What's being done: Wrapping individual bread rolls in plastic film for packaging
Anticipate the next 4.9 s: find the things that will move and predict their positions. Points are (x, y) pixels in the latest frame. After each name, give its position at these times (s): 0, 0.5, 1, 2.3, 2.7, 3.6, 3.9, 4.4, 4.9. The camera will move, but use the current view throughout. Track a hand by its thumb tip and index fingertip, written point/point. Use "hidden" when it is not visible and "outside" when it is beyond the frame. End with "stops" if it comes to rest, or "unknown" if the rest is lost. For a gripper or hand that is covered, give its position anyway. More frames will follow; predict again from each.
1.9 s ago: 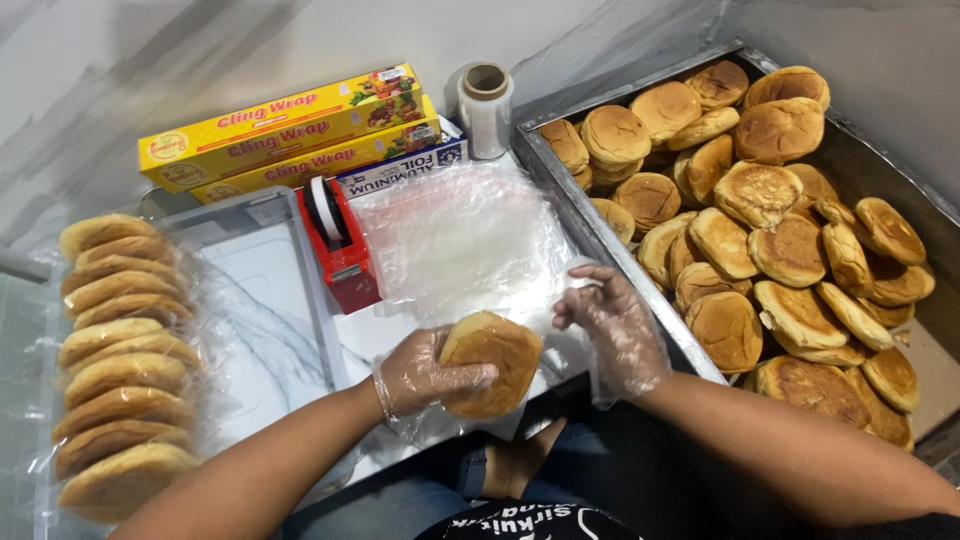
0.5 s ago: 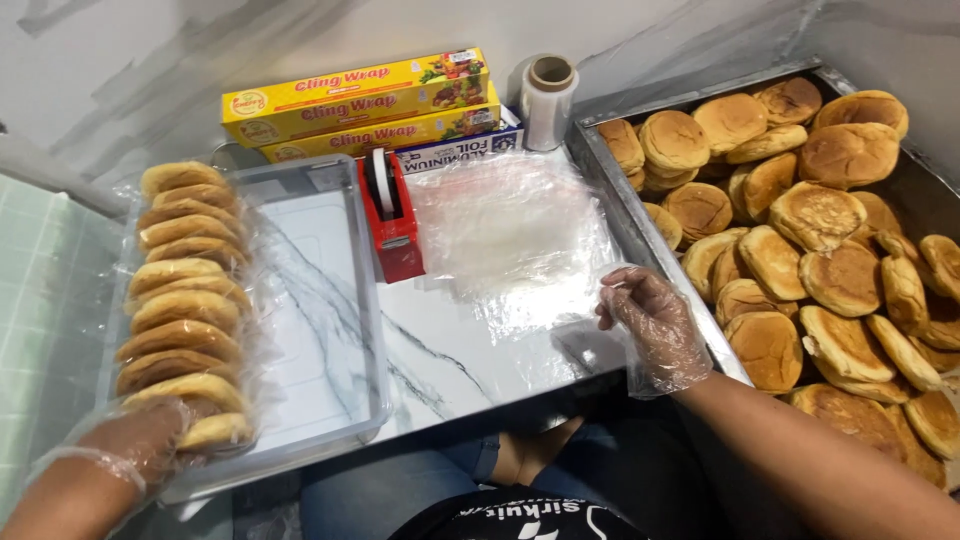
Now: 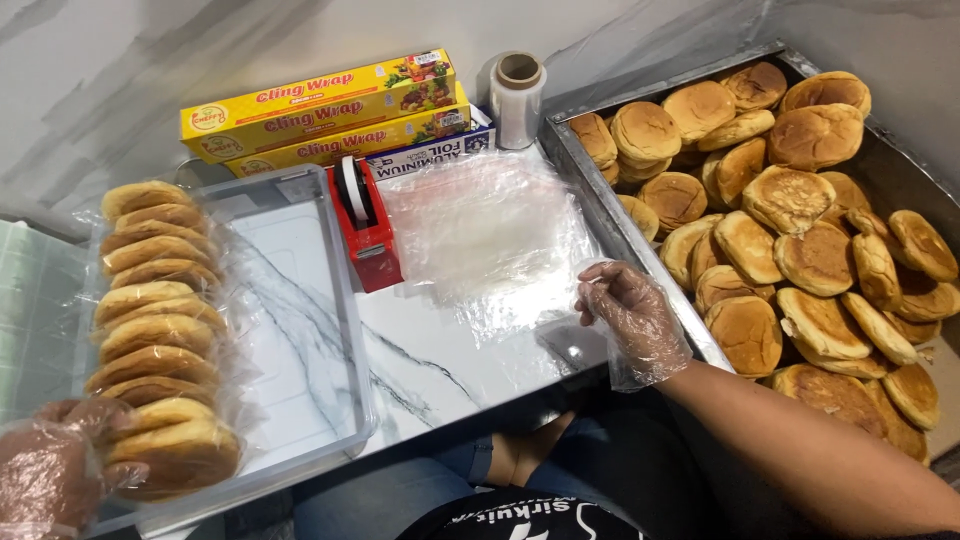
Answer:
clear plastic bag: (502, 262) (502, 262) (513, 268) (518, 298) (529, 317) (528, 372) (523, 374) (521, 374) (511, 372)
left hand: (205, 366)/(209, 341) (401, 306)/(395, 286) (479, 282)/(464, 260) (521, 366)/(472, 242) (486, 295)/(496, 279) (499, 364)/(523, 330) (500, 373)/(528, 338) (508, 375)/(529, 355) (499, 395)/(521, 380)
right hand: (582, 287)/(583, 276) (589, 281)/(589, 271) (587, 287)/(587, 277) (587, 302)/(583, 266) (563, 325)/(568, 282) (539, 366)/(547, 322) (545, 361)/(546, 337) (528, 400)/(525, 401) (521, 382)/(502, 389)

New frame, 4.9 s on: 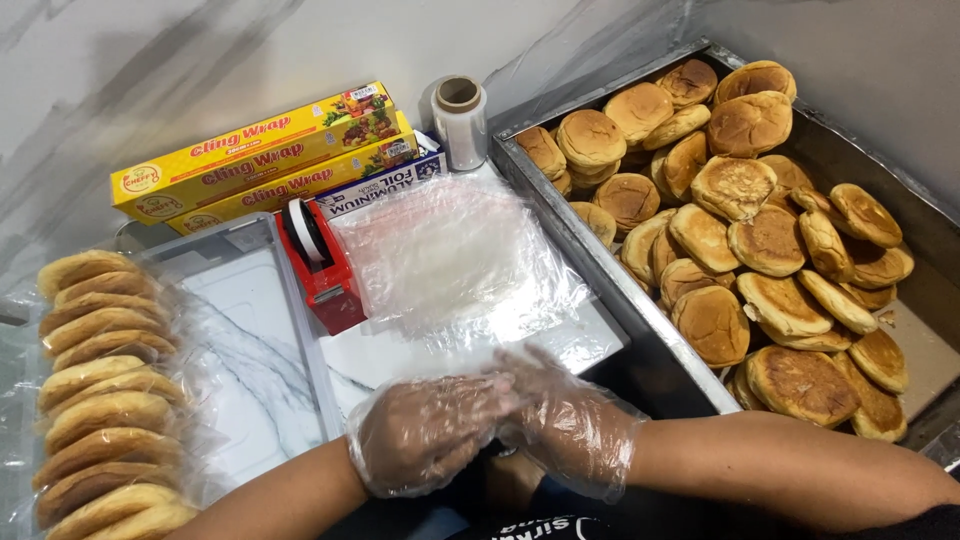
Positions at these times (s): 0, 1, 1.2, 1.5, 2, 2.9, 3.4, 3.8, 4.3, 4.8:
golden bread roll: (823, 245) (823, 245) (823, 245) (836, 248) (853, 253) (841, 172) (569, 402) (517, 369) (511, 376) (509, 370)
clear plastic bag: (473, 402) (450, 375) (447, 367) (441, 363) (437, 365) (435, 364) (436, 366) (451, 377) (481, 388) (483, 381)
left hand: (473, 422)/(491, 403) (446, 354)/(451, 351) (436, 346)/(453, 341) (435, 348)/(456, 329) (434, 347)/(454, 326) (429, 344)/(450, 325) (430, 340)/(452, 319) (454, 359)/(467, 316) (485, 407)/(510, 363) (440, 379)/(465, 333)
right hand: (489, 408)/(474, 416) (510, 398)/(490, 372) (569, 327)/(555, 296) (754, 205)/(783, 160) (789, 246)/(838, 209) (825, 190)/(855, 148) (595, 433)/(583, 412) (549, 407)/(519, 386) (534, 396)/(529, 383) (551, 400)/(537, 384)

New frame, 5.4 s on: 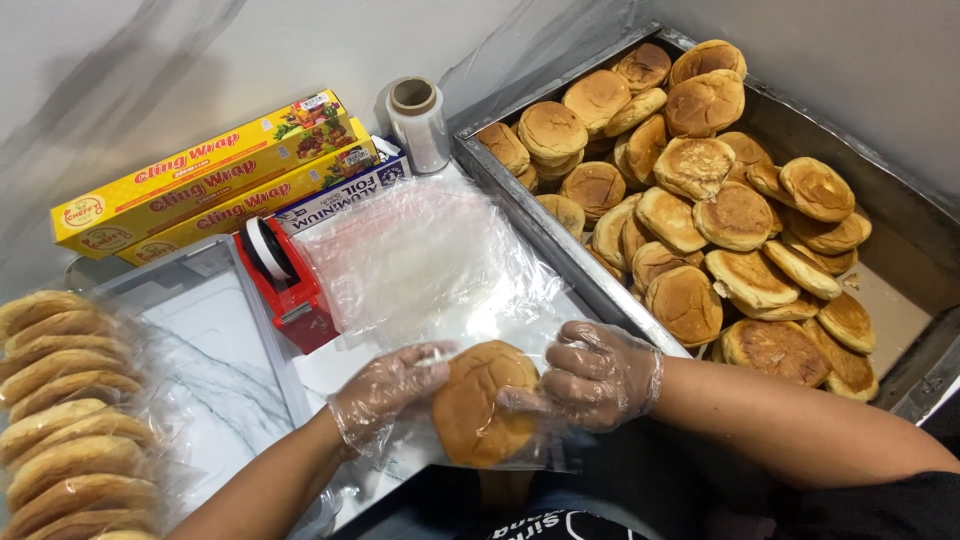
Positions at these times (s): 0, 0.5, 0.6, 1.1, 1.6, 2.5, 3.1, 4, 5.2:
golden bread roll: (486, 403) (450, 347) (443, 337) (456, 356) (444, 348) (433, 329) (481, 342) (466, 320) (477, 353)
clear plastic bag: (483, 411) (453, 347) (448, 340) (463, 359) (459, 351) (441, 350) (474, 342) (466, 323) (477, 356)
left hand: (445, 366)/(452, 345) (429, 350)/(430, 323) (422, 343)/(421, 311) (447, 353)/(430, 318) (454, 359)/(441, 327) (445, 340)/(423, 294) (433, 343)/(417, 305) (408, 333)/(408, 331) (433, 365)/(426, 372)
right hand: (534, 397)/(532, 395) (508, 334)/(513, 306) (514, 329)/(519, 295) (505, 369)/(493, 330) (519, 346)/(495, 318) (491, 345)/(487, 345) (511, 299)/(486, 299) (514, 307)/(509, 304) (514, 347)/(521, 345)

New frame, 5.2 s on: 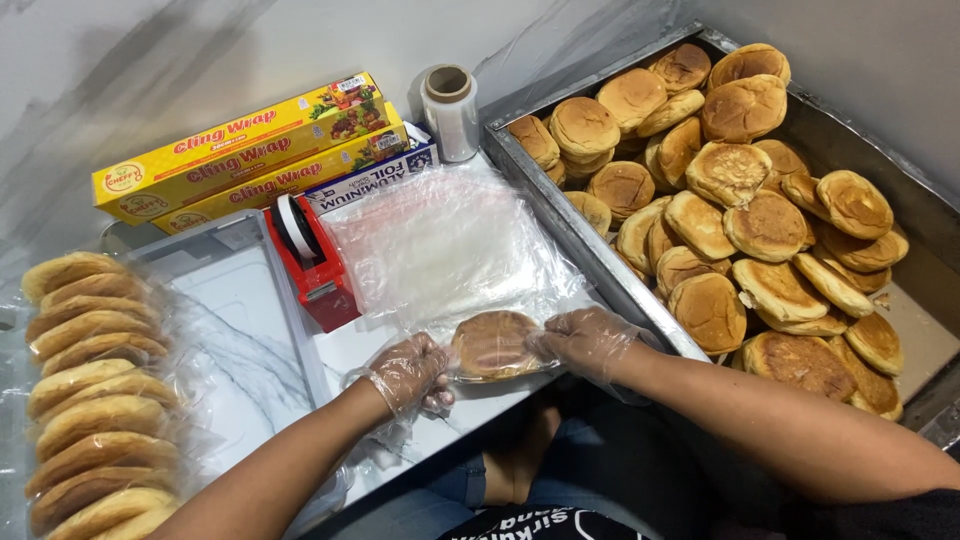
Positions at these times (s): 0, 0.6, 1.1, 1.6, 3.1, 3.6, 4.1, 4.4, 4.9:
golden bread roll: (497, 345) (487, 348) (487, 330) (474, 356) hidden hidden hidden outside outside
clear plastic bag: (497, 348) (484, 350) (481, 330) (475, 362) hidden hidden hidden outside outside
left hand: (452, 354)/(445, 360) (468, 359)/(450, 369) (437, 312)/(429, 310) (482, 357)/(479, 299) unknown
right hand: (535, 342)/(540, 340) (506, 387)/(496, 362) (524, 354)/(500, 318) (480, 349)/(483, 315) (527, 319)/(508, 283) (523, 327)/(507, 295) (523, 327)/(506, 297) (525, 332)/(506, 301) (529, 333)/(508, 302)

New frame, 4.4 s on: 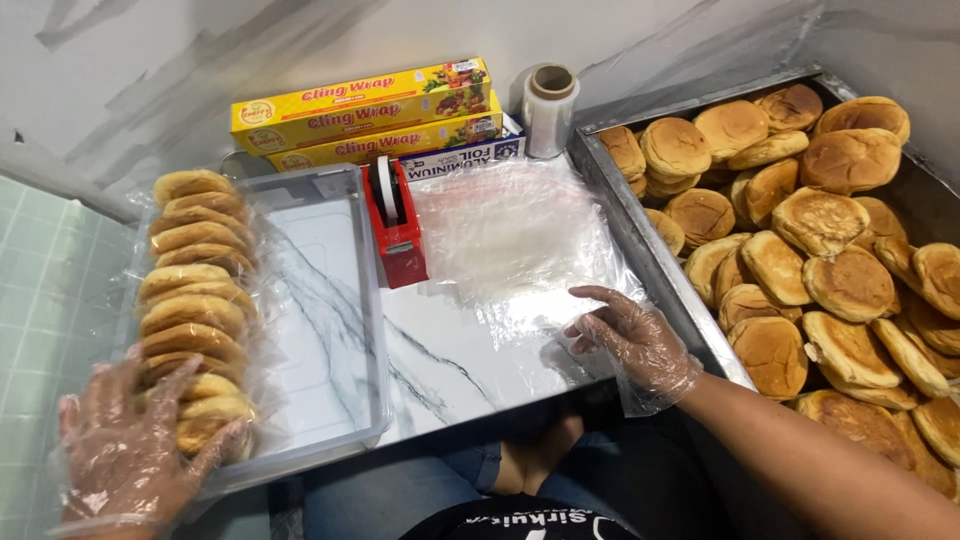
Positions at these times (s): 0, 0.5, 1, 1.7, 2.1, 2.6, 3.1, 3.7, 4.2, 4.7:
clear plastic bag: hidden hidden (525, 251) (525, 251) (525, 251) (525, 251) (521, 256) (524, 253) (527, 270) (535, 290)
left hand: (232, 432)/(191, 369) (252, 418)/(192, 340) (503, 422)/(509, 313) (535, 340)/(529, 316) (533, 334)/(527, 286) (533, 354)/(526, 293) (535, 335)/(522, 295) (527, 352)/(524, 312) (513, 279)/(516, 265) (497, 270)/(501, 239)
right hand: (585, 325)/(571, 292) (589, 327)/(573, 295) (591, 326)/(576, 295) (587, 331)/(575, 326) (584, 352)/(573, 344) (594, 343)/(575, 304) (580, 289)/(573, 264) (578, 315)/(558, 284) (578, 303)/(561, 259) (569, 345)/(557, 318)

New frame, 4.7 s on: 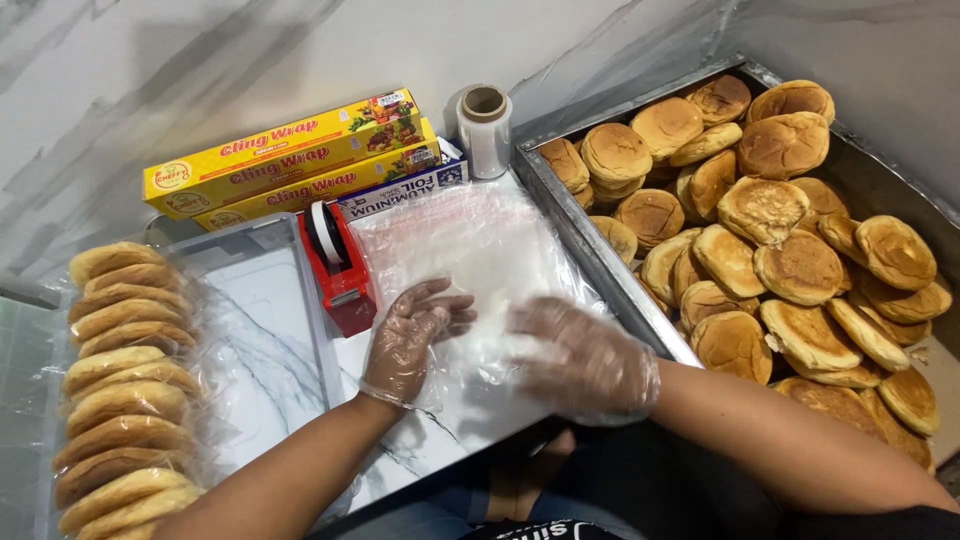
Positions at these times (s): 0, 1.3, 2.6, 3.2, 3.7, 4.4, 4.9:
clear plastic bag: (483, 330) (493, 380) (486, 390) (484, 372) (488, 380) (481, 380) (472, 379)
left hand: (444, 311)/(445, 277) (489, 341)/(483, 319) (483, 345)/(480, 341) (502, 376)/(505, 334) (531, 404)/(552, 365) (499, 377)/(514, 343) (479, 347)/(484, 338)
right hand: (522, 389)/(505, 364) (522, 373)/(503, 329) (511, 400)/(490, 366) (503, 376)/(480, 339) (499, 400)/(478, 339) (497, 416)/(490, 388) (514, 386)/(482, 373)

